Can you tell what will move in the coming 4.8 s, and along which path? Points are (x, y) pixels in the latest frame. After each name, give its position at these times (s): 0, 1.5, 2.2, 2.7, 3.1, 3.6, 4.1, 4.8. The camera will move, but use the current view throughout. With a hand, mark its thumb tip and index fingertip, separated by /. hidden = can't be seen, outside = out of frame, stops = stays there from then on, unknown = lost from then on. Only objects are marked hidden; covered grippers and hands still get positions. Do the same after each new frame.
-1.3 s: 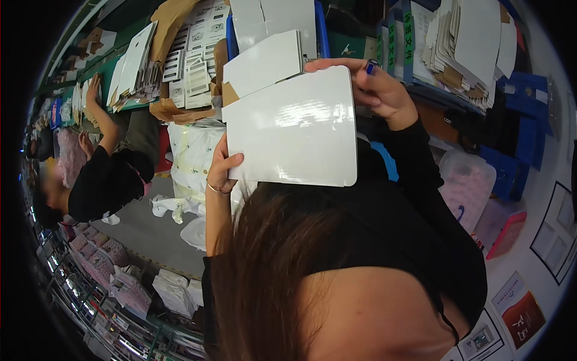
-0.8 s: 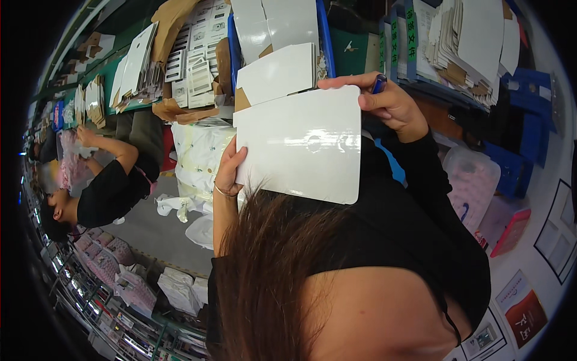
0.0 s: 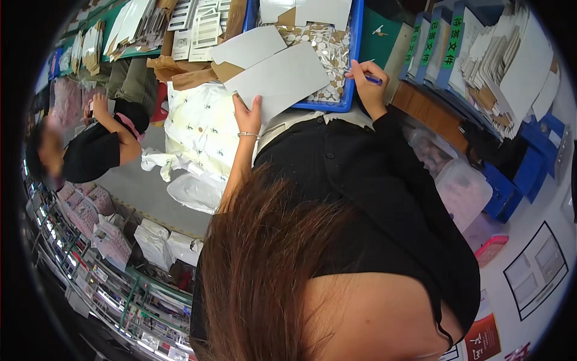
blue-handled screwdriver: (364, 77) (347, 76) (451, 82) (379, 57) (394, 64) (379, 87) (389, 100) (359, 25)
stack of flat white box blanks: (269, 72) (282, 69) (273, 62) (271, 60) (118, 21) (140, 7) (136, 16) (136, 16)
stack of flat white box blanks: (307, 8) (307, 8) (307, 8) (307, 8) (307, 8) (307, 8) outside (313, 3)
left hand: (260, 98)/(247, 94) (271, 93)/(259, 84) (250, 101)/(238, 92) (243, 105)/(218, 92) (112, 36)/(111, 43) (137, 8)/(115, 21) outside (270, 8)/(264, 0)
right hand: (357, 65)/(359, 77) (343, 68)/(348, 79) (435, 57)/(419, 57) (361, 52)/(361, 52) (381, 55)/(372, 54) (374, 87)/(372, 84) (384, 98)/(384, 93) (350, 24)/(359, 6)

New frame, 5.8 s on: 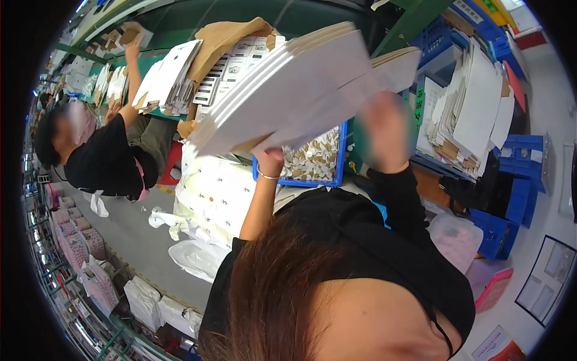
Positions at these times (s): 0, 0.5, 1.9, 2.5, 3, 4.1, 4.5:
blue-handled screwdriver: hidden hidden hidden (410, 167) (402, 170) (417, 149) (361, 157)
stack of flat white box blanks: (302, 90) (290, 118) (313, 176) (316, 170) (320, 166) (283, 145) (292, 152)
left hand: (274, 144)/(271, 130) (262, 161)/(261, 149) (245, 184)/(267, 175) (275, 215)/(267, 179) (264, 205)/(262, 177) (263, 180)/(259, 171) (281, 174)/(274, 172)
right hand: (389, 94)/(386, 98) (414, 130)/(378, 125) (415, 178)/(379, 145) (418, 203)/(378, 142) (402, 194)/(369, 139) (404, 133)/(393, 135) (364, 148)/(359, 157)

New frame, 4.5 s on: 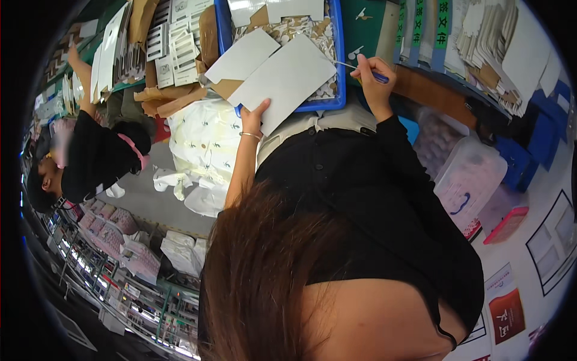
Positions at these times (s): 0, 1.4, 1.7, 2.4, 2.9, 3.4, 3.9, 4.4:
blue-handled screwdriver: (365, 71) (362, 68) (401, 73) (339, 70) (343, 70) (356, 38) (381, 38) (392, 50)
stack of flat white box blanks: (273, 77) (269, 78) (267, 71) (271, 72) (267, 77) (264, 75) (82, 79) (112, 46)
left hand: (269, 102)/(262, 99) (266, 107)/(258, 102) (260, 106)/(256, 99) (271, 97)/(264, 97) (267, 104)/(260, 100) (254, 121)/(249, 110) (91, 95)/(94, 91) (108, 61)/(107, 76)
right hand: (369, 60)/(362, 71) (357, 54)/(358, 67) (404, 61)/(392, 71) (334, 62)/(340, 73) (344, 57)/(343, 68) (338, 43)/(327, 42) (361, 30)/(345, 27) (373, 41)/(358, 36)

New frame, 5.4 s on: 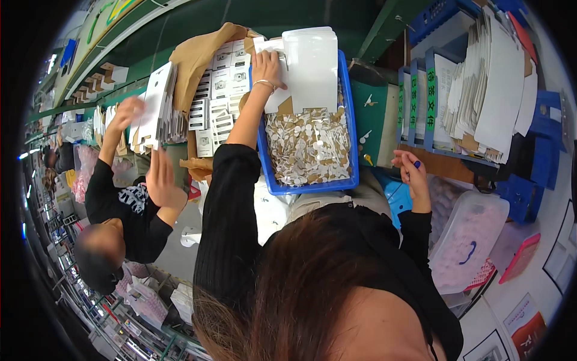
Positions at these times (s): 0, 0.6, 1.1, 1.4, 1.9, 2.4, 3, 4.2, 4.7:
blue-handled screwdriver: (414, 164) (355, 108) (354, 112) (408, 114) (392, 147) (428, 144) (368, 155) (364, 158) (360, 154)
stack of flat white box blanks: (299, 72) (310, 110) (312, 113) (339, 105) (303, 146) (291, 159) (293, 173) (296, 164) (295, 165)
left hand: (285, 85)/(276, 53) (274, 112)/(274, 101) (245, 112)/(280, 105) (214, 185)/(214, 120) (298, 166)/(287, 161) (282, 178)/(275, 177) (287, 184)/(275, 192) (291, 175)/(282, 182) (290, 179)/(282, 184)
right hand: (404, 156)/(396, 153) (344, 107)/(348, 89) (348, 105)/(353, 97) (393, 103)/(394, 101) (380, 133)/(379, 145) (425, 126)/(408, 125) (362, 146)/(364, 155) (363, 148)/(367, 158) (359, 145)/(361, 153)

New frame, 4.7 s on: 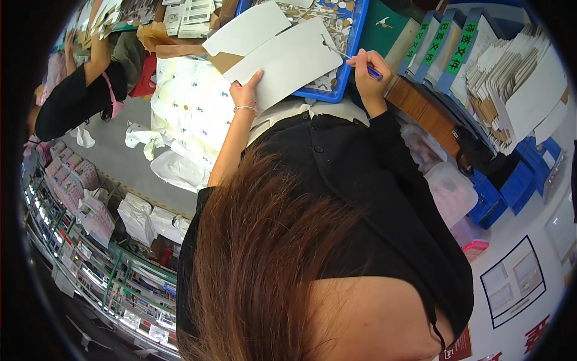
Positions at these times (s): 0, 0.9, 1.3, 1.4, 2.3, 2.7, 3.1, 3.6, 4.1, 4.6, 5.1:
blue-handled screwdriver: (359, 65) (425, 93) (362, 69) (353, 67) (342, 52) (343, 58) (344, 54) (329, 52) (348, 56) (349, 59) (342, 56)
left hand: (262, 73)/(251, 79) (248, 74)/(243, 74) (265, 66)/(254, 71) stops
right hand: (361, 55)/(359, 65) (455, 99)/(433, 106) (366, 60)/(359, 65) (358, 58)/(353, 65) (339, 44)/(341, 54) (342, 48)/(345, 59) (343, 43)/(343, 51) (326, 40)/(328, 45) (347, 46)/(344, 52) (345, 48)/(345, 56) (338, 48)/(338, 57)

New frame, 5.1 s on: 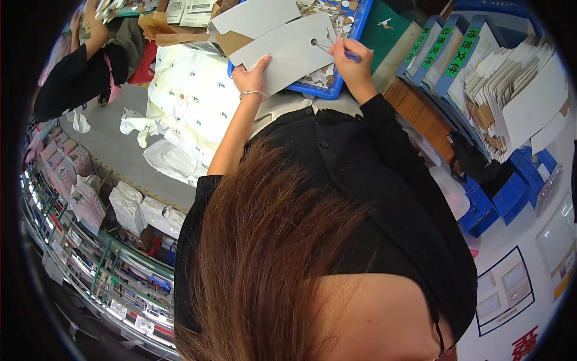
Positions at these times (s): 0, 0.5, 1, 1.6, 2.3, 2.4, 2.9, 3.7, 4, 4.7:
blue-handled screwdriver: (341, 53) (387, 59) (354, 54) (337, 53) (406, 60) (408, 63) (372, 46) (350, 54) (349, 48) (346, 50)
stack of flat white box blanks: (275, 43) (274, 43) (278, 44) (276, 44) (280, 38) (285, 39) (285, 27) (293, 37) (295, 37) (288, 43)
left hand: (267, 59)/(256, 61) (261, 58)/(249, 63) (265, 56)/(253, 60) (265, 57)/(253, 62) (246, 70)/(245, 67) (250, 71)/(248, 67) (256, 48)/(242, 37) (231, 31)/(248, 31) (226, 29)/(246, 31) (252, 43)/(245, 28)
right hand: (337, 45)/(337, 54) (382, 47)/(371, 55) (352, 43)/(347, 50) (334, 46)/(337, 55) (392, 38)/(381, 41) (374, 49)/(366, 52) (366, 39)/(368, 27) (347, 45)/(347, 32) (340, 43)/(346, 32) (341, 42)/(347, 37)

